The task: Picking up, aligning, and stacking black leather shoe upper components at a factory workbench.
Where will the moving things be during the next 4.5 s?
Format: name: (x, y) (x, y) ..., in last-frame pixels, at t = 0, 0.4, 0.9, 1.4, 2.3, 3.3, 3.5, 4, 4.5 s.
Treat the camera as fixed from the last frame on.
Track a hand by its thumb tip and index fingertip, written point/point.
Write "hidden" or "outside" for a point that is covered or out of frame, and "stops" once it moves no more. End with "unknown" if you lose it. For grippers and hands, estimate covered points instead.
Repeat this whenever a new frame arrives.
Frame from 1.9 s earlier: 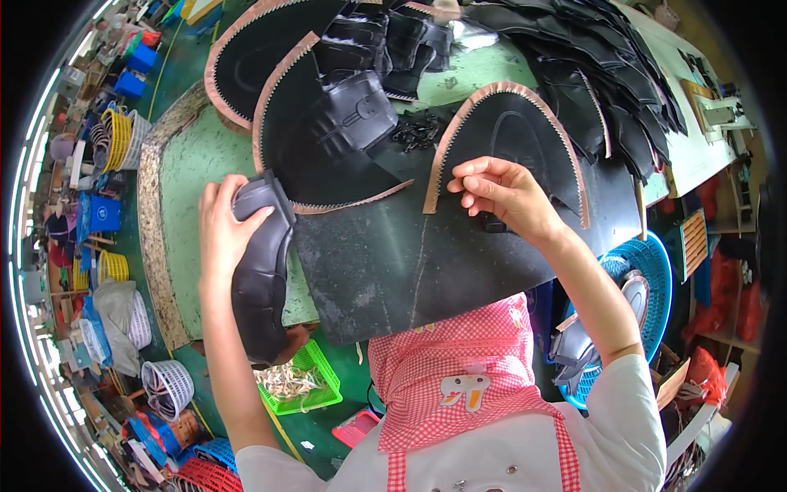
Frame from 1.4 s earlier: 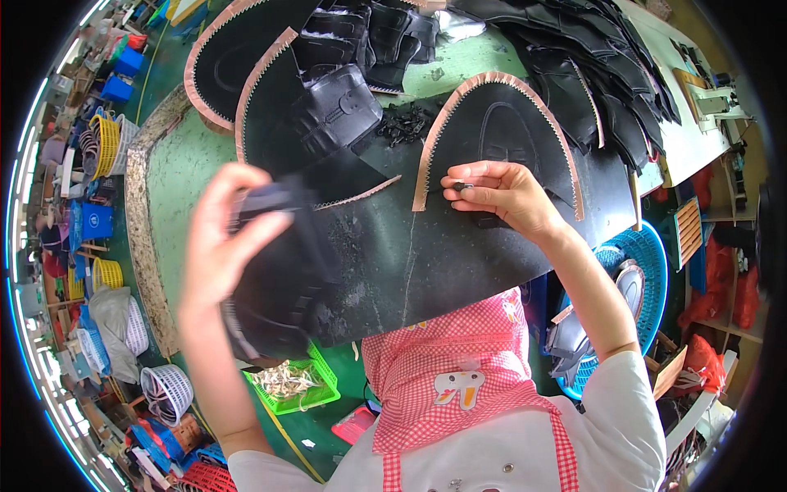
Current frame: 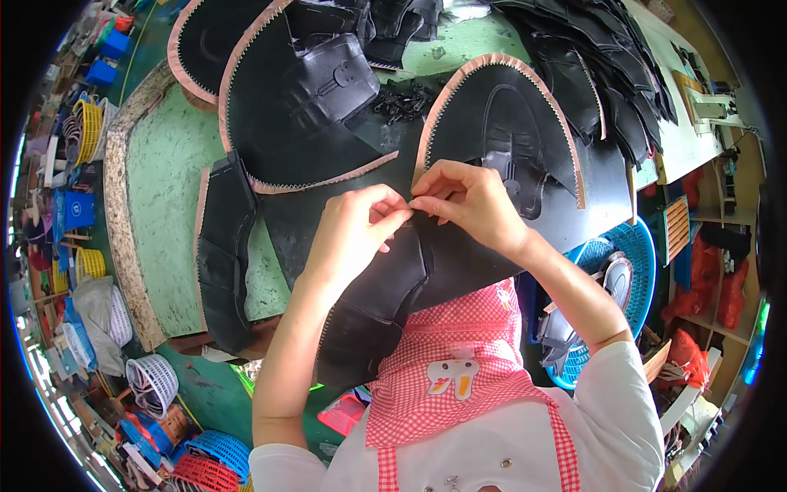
black shoe vamp with tan trim: (504, 129) (504, 129) (506, 129) (529, 137) (539, 144) (558, 158) (564, 159) (551, 157) (533, 159)
small black zipper slider: (411, 203) (413, 218) (411, 209) (405, 208) (393, 207) (393, 207) (393, 207) (405, 211) (419, 216)
left hand: (406, 214)/(403, 212) (407, 210)/(405, 210) (399, 206)/(395, 200) (468, 182)/(462, 153) (485, 180)/(486, 170) (497, 182)/(491, 176) (497, 180)/(495, 173) (437, 180)/(437, 163) (409, 217)/(408, 213)
right hand: (419, 203)/(420, 194) (423, 220)/(417, 193) (460, 153)/(419, 130) (505, 159)/(497, 117) (536, 174)/(542, 135) (544, 175)/(526, 168) (538, 175)/(519, 169) (509, 198)/(512, 185) (492, 208)/(498, 195)

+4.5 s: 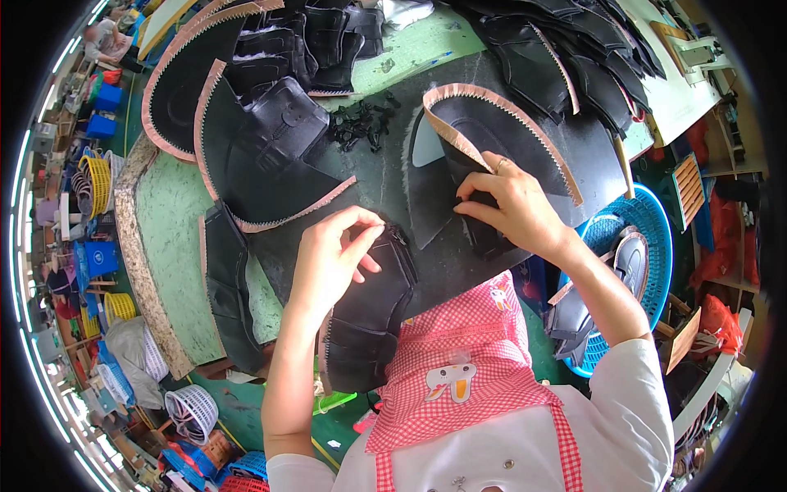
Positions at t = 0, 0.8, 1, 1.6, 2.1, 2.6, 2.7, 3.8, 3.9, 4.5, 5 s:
black leather side panel with zipper: (366, 307) (389, 296) (390, 297) (390, 302) (390, 304) (392, 309) (394, 309) (392, 310) (390, 310) stops
black shoe vamp with tan trim: (482, 157) (482, 176) (482, 178) (481, 179) (482, 179) (487, 184) (489, 184) (486, 180) (484, 179) (481, 172) (481, 171)
small black zipper slider: (392, 231) (432, 217) (435, 221) (437, 226) (441, 230) (444, 236) (447, 237) hidden hidden hidden hidden
left hand: (380, 234)/(380, 230) (418, 211)/(419, 203) (422, 218)/(422, 209) (423, 220)/(428, 217) (429, 230)/(431, 220) (435, 238)/(436, 230) (436, 239)/(438, 234) (435, 217)/(433, 222) (434, 214)/(433, 220) (427, 204)/(423, 209) (429, 206)/(426, 207)
right hand: (463, 211)/(468, 197) (456, 228)/(460, 215) (453, 232)/(459, 218) (453, 234)/(459, 220) (453, 236)/(459, 221) (459, 238)/(461, 227) (461, 239)/(464, 229) (465, 252)/(452, 227) (462, 252)/(449, 228) (452, 228)/(444, 216) (450, 230)/(449, 219)

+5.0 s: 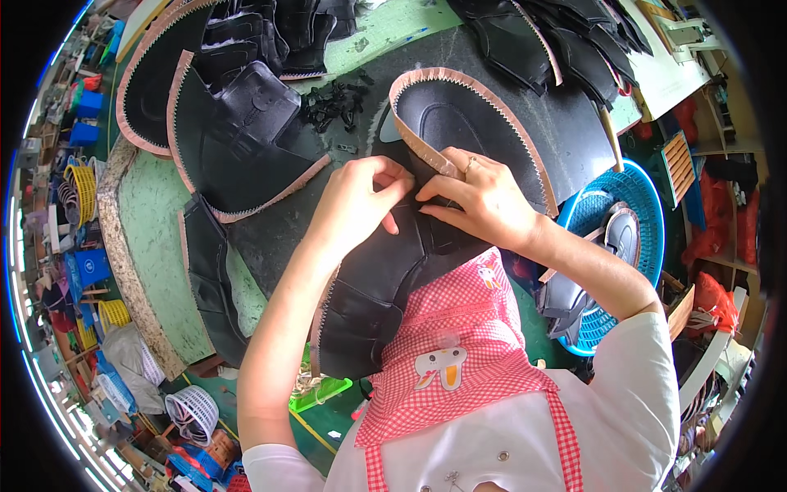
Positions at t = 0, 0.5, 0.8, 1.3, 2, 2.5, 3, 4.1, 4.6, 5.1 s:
black leather side panel with zipper: (369, 289) (368, 292) (374, 291) (377, 310) (376, 305) (376, 306) (370, 308) (576, 283) (564, 307) (564, 307)
black leather side panel with zipper: (209, 278) (209, 278) (209, 278) (209, 278) (209, 278) (209, 278) (209, 278) (209, 278) (215, 280) (295, 262)
black shoe vamp with tan trim: (460, 145) (452, 149) (466, 154) (449, 144) (446, 139) (449, 138) (465, 159) (623, 243) stops
small black zipper slider: hidden hidden hidden hidden hidden hidden hidden hidden (359, 141) (380, 147)
left hand: (408, 184)/(405, 185) (405, 180)/(402, 182) (414, 184)/(409, 182) (425, 239)/(415, 184) (404, 213)/(411, 185) (406, 209)/(411, 176) (411, 206)/(422, 177) (249, 175)/(251, 147) (207, 248)/(191, 253) (298, 226)/(269, 201)
right hand: (431, 208)/(428, 195) (433, 241)/(431, 230) (446, 235)/(447, 220) (469, 222)/(440, 204) (436, 216)/(436, 194) (430, 206)/(433, 184) (478, 222)/(487, 221) (612, 278)/(613, 292) (384, 169)/(375, 152) (384, 140)/(377, 143)

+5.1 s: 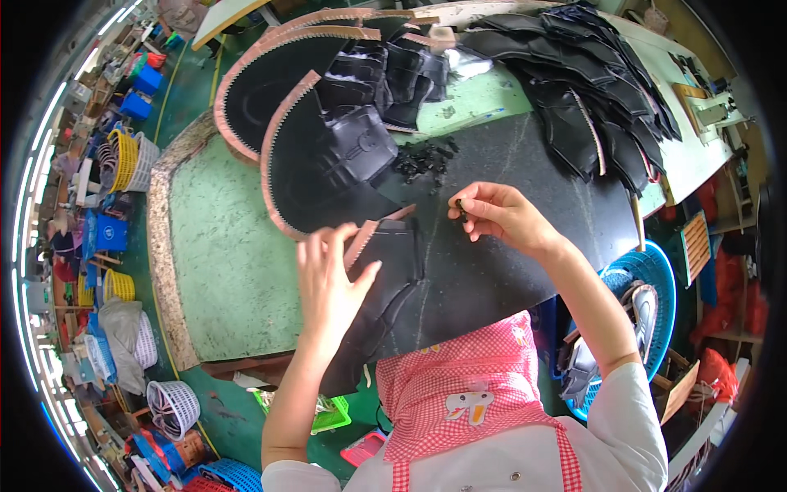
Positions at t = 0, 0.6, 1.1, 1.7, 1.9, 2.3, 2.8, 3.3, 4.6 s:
black leather side panel with zipper: (379, 289) (388, 302) (388, 306) (389, 307) (389, 306) (389, 310) (389, 309) (387, 313) (340, 315)
black shoe vamp with tan trim: (327, 160) (327, 160) (327, 160) (327, 160) (327, 160) (327, 160) (327, 160) (327, 160) (525, 201)
small black zipper slider: (460, 207) (450, 229) (443, 231) (421, 221) (418, 221) (422, 221) (422, 218) (422, 227) hidden
left hand: (370, 259)/(352, 230) (409, 234)/(410, 215) (417, 239)/(413, 229) (411, 233)/(408, 226) (413, 231)/(407, 224) (414, 230)/(407, 223) (413, 228)/(407, 221) (412, 227)/(407, 225) (414, 229)/(411, 228)
right hand: (465, 202)/(456, 203) (462, 220)/(446, 222) (450, 227)/(440, 223) (428, 224)/(432, 217) (422, 221)/(435, 212) (427, 230)/(430, 221) (425, 217)/(431, 214) (425, 237)/(427, 220) (503, 253)/(523, 221)

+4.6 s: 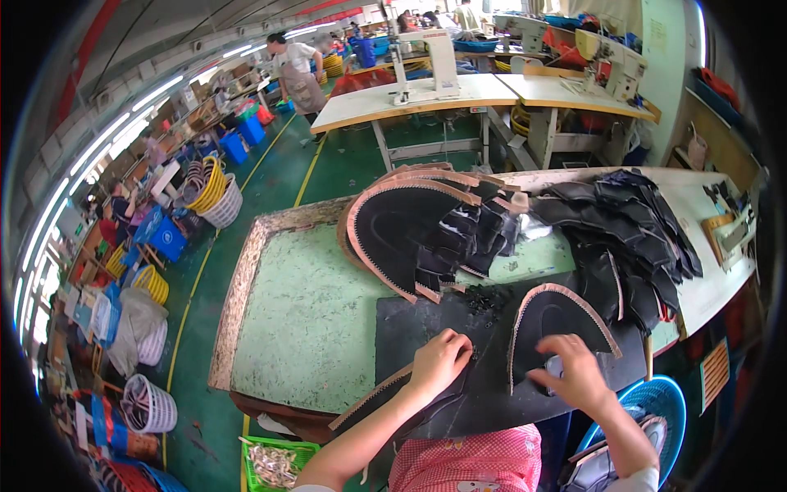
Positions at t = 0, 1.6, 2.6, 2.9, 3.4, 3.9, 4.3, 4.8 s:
black leather side panel with zipper: (387, 400) (408, 391) stops
left hand: (470, 349)/(468, 347) (540, 359)/(540, 338) (534, 352)/(534, 348) (536, 354)/(534, 345) (525, 349)/(530, 348) (539, 368)/(531, 365) (534, 357)/(533, 360) (538, 366)/(533, 362)
right hand: (533, 374)/(552, 352) (563, 347)/(556, 345) (559, 351)/(549, 338) (558, 354)/(546, 340) (547, 376)/(540, 362) (554, 369)/(548, 347) (549, 371)/(542, 358) (553, 368)/(549, 348)

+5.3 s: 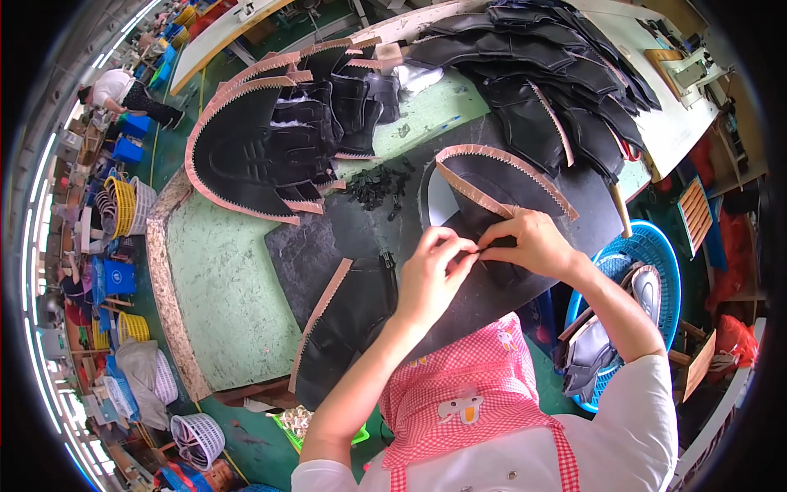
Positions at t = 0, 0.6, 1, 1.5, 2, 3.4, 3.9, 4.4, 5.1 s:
black leather side panel with zipper: (346, 320) (365, 328) (385, 325) (387, 326) (391, 327) (396, 332) stops
black shoe vamp with tan trim: (489, 209) (487, 214) (476, 234) (473, 234) (472, 234) (478, 238) (482, 243) stops
small black zipper slider: (387, 261) (405, 273) (435, 259) (437, 268) (439, 272) (448, 275) (452, 281) (450, 287) (447, 285)
left hand: (468, 256)/(467, 247) (392, 270)/(391, 270) (423, 254)/(426, 254) (424, 257)/(427, 255) (428, 271)/(430, 260) (438, 267)/(439, 267) (440, 280)/(444, 274) (435, 284)/(442, 276) (438, 276)/(442, 276)
right hand: (489, 258)/(484, 243) (483, 254)/(485, 241) (461, 283)/(463, 271) (454, 281)/(457, 270) (448, 278)/(453, 271) (461, 283)/(459, 270) (460, 287)/(463, 276) (460, 299)/(461, 287) (458, 293)/(461, 283)

